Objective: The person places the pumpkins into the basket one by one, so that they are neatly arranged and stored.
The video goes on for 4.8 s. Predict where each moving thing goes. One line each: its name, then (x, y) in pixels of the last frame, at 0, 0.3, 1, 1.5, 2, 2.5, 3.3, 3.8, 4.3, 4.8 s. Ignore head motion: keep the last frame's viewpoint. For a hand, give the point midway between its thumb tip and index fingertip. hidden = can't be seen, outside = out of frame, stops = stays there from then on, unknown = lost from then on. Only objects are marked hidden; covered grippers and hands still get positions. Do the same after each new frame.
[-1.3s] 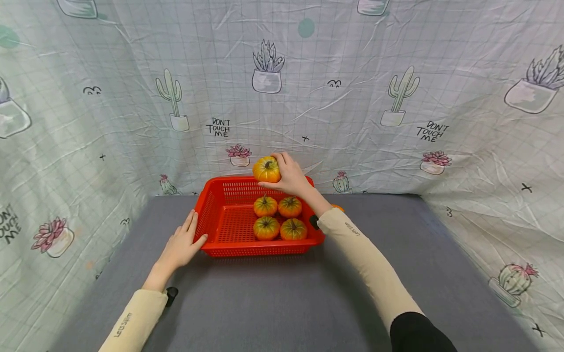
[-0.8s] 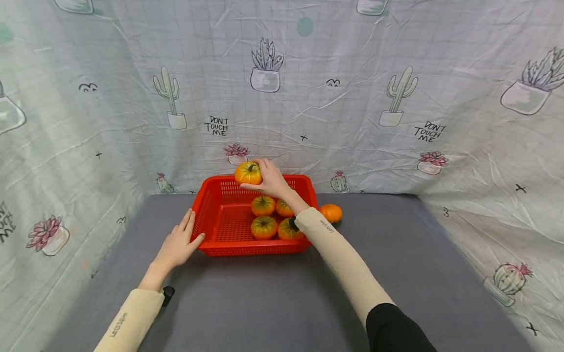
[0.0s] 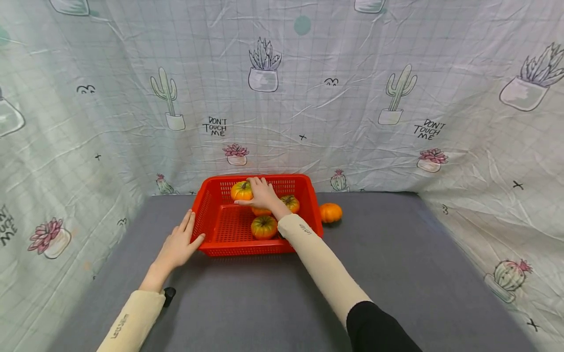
small orange pumpkin: (242, 193) (238, 197) (236, 199) (236, 199) (236, 199) (239, 207) stops
right hand: (239, 190) (234, 195) (233, 199) (232, 198) (233, 197) (236, 200) (240, 200) (241, 188) (257, 191) (284, 198)

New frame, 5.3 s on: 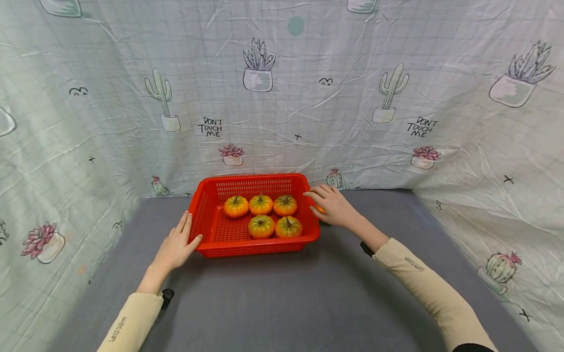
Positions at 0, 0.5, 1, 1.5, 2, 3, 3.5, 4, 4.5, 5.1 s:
small orange pumpkin: (323, 211) (323, 211) (323, 211) (323, 211) (327, 210) (336, 208) (340, 210) (339, 212) (337, 214) (328, 213)
right hand: (306, 202) (322, 208) (327, 214) (326, 214) (327, 212) (336, 211) (336, 213) (336, 213) (334, 215) (325, 214)

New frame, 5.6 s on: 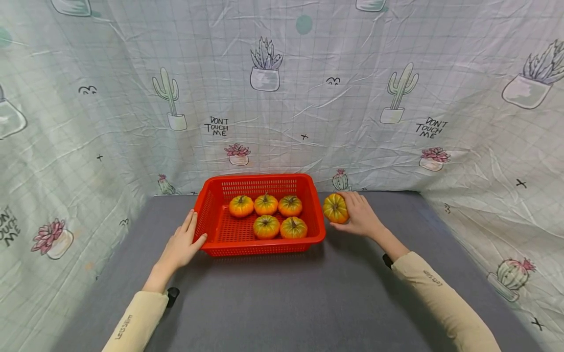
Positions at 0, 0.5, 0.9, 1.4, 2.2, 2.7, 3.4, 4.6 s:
small orange pumpkin: (336, 208) (331, 205) (320, 207) (307, 207) (278, 199) (258, 188) (245, 193) (243, 210)
right hand: (334, 210) (328, 207) (317, 209) (305, 208) (274, 200) (253, 188) (238, 192) (237, 211)

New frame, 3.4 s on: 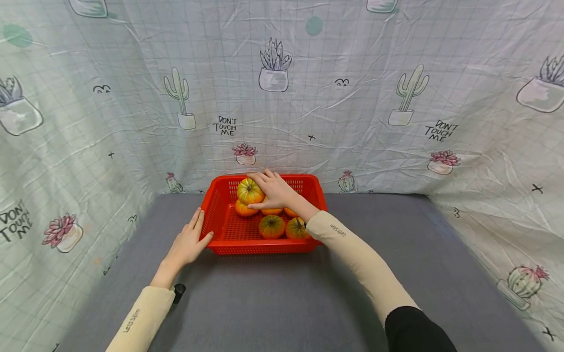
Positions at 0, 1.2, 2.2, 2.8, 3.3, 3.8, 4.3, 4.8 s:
small orange pumpkin: (251, 192) (249, 209) (247, 220) (244, 226) stops
right hand: (245, 191) (243, 210) (241, 219) (241, 222) (243, 215) (248, 210) (261, 215) (285, 225)

